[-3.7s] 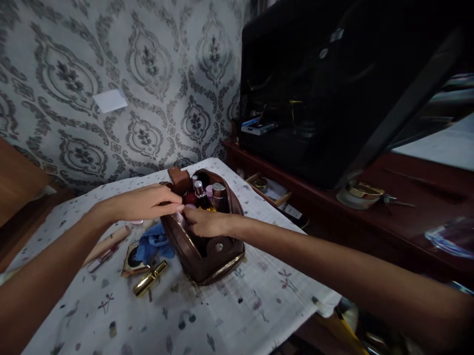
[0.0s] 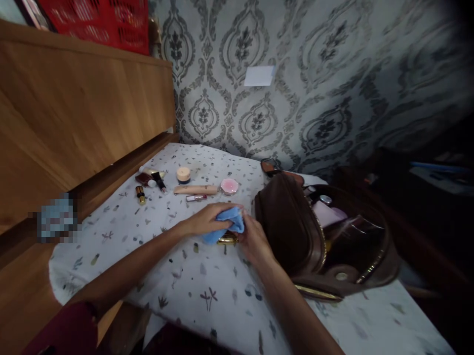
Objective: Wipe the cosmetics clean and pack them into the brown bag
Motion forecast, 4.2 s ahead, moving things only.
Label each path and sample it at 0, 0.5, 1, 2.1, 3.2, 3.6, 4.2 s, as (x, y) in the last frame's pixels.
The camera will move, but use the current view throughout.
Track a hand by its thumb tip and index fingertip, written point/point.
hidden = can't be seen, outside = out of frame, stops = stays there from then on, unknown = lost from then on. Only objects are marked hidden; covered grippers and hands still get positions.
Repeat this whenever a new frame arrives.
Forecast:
blue cleaning cloth: (227, 221) (214, 217) (215, 233) (213, 228) (215, 235) (210, 230) (213, 233)
small cream-colored jar: hidden (234, 217) (224, 227) (225, 223) (226, 227) (224, 227) (227, 222)
left hand: (231, 223)/(242, 209) (220, 211)/(225, 203) (228, 223)/(228, 224) (228, 225)/(224, 220) (228, 230)/(229, 220) (221, 212)/(223, 219) (227, 224)/(226, 219)
right hand: (241, 207)/(233, 213) (230, 223)/(236, 214) (223, 234)/(224, 221) (230, 225)/(227, 226) (235, 223)/(229, 226) (231, 228)/(229, 222) (231, 231)/(234, 221)

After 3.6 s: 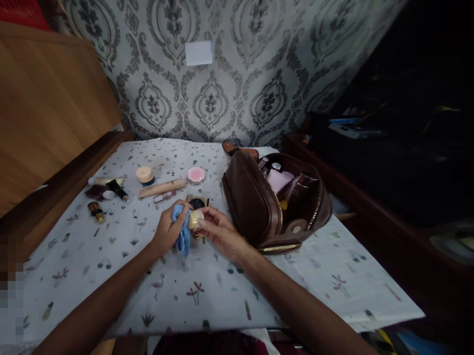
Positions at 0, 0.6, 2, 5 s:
blue cleaning cloth: (181, 228) (185, 230) (172, 204) (172, 208)
pale pink cosmetic tube: (279, 180) (279, 180) (279, 180) (259, 191)
left hand: (187, 207)/(192, 212) (196, 217)/(195, 211) (178, 203)/(176, 194) unknown
right hand: (199, 221)/(198, 215) (198, 224)/(202, 212) (194, 239)/(190, 216) (267, 195)/(258, 195)

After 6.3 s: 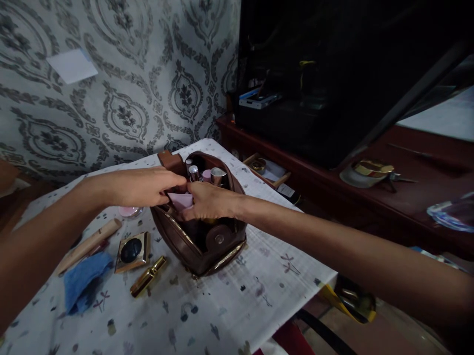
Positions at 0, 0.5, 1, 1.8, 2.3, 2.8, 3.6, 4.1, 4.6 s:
pale pink cosmetic tube: (181, 201) (184, 204) (173, 207) (173, 219) (174, 221) (176, 222) (177, 219) (176, 219) (180, 217)
left hand: (164, 197)/(172, 200) (160, 206)/(156, 206) (162, 206)/(172, 202) (174, 199)/(172, 205) (168, 203)/(171, 209) (169, 199)/(174, 209) (171, 192)/(175, 205) (177, 186)/(186, 197) (171, 175)/(183, 181)
right hand: (180, 218)/(182, 207) (185, 218)/(185, 216) (188, 220)/(178, 216) (197, 229)/(185, 233) (194, 225)/(182, 225) (194, 222)/(188, 224) (198, 222)/(187, 222) (192, 224)/(180, 219) (190, 220)/(174, 206)

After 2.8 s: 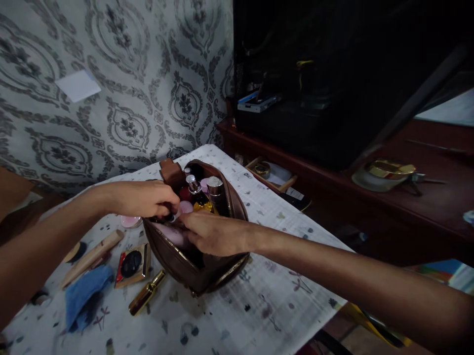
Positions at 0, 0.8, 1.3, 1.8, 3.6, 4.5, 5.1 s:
left hand: (163, 213)/(169, 222) (165, 204)/(170, 218) (171, 198)/(181, 209) (163, 188)/(177, 193) outside/(243, 342) (205, 308)/(216, 282) (207, 306)/(217, 284)
right hand: (190, 236)/(185, 237) (193, 236)/(183, 235) (188, 238)/(176, 232) (185, 234)/(170, 219) (237, 298)/(209, 296) (201, 254)/(200, 253) (202, 252)/(201, 250)

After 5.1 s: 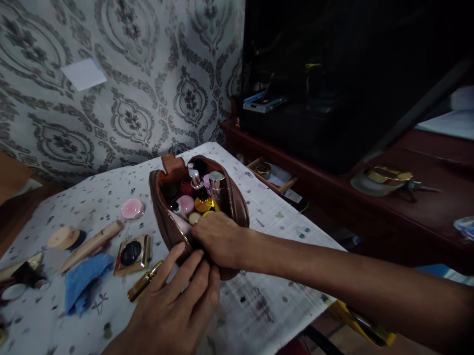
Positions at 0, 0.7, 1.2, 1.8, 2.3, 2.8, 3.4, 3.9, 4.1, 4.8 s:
left hand: (207, 292)/(217, 273) (204, 298)/(216, 275) (202, 295)/(215, 275) (195, 314)/(211, 289) (144, 303)/(164, 284) (133, 261)/(137, 245) (134, 265)/(140, 249) (134, 262)/(140, 250) (123, 262)/(131, 251) (139, 285)/(145, 273)
right hand: (202, 244)/(201, 242) (222, 270)/(236, 275) (221, 264)/(236, 270) (225, 251)/(224, 265) (236, 281)/(255, 307) (223, 279)/(216, 287) (179, 227)/(168, 198) (189, 211)/(170, 193) (189, 231)/(172, 234) (135, 284)/(131, 269)

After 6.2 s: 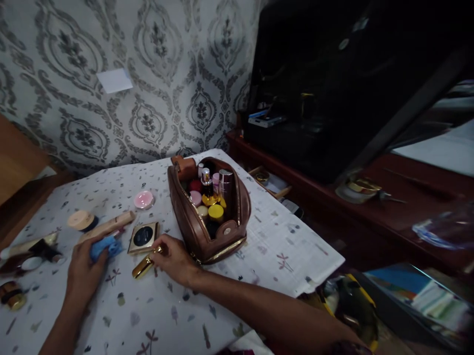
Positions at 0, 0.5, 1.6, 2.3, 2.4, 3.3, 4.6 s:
blue cleaning cloth: (106, 247) (98, 256) stops
gold lipstick tube: (147, 262) (150, 256) (159, 255) (157, 257) (158, 258) (154, 247) (171, 260)
left hand: (105, 244)/(104, 235) (130, 261)/(136, 249) (155, 266)/(155, 249) (147, 272)/(154, 253) (148, 272)/(154, 252) (148, 257)/(151, 245) (165, 274)/(169, 260)
right hand: (150, 255)/(152, 251) (149, 253)/(151, 247) (217, 223)/(215, 228) (216, 229)/(213, 228) (216, 228)/(213, 228) (205, 216)/(198, 218) unknown

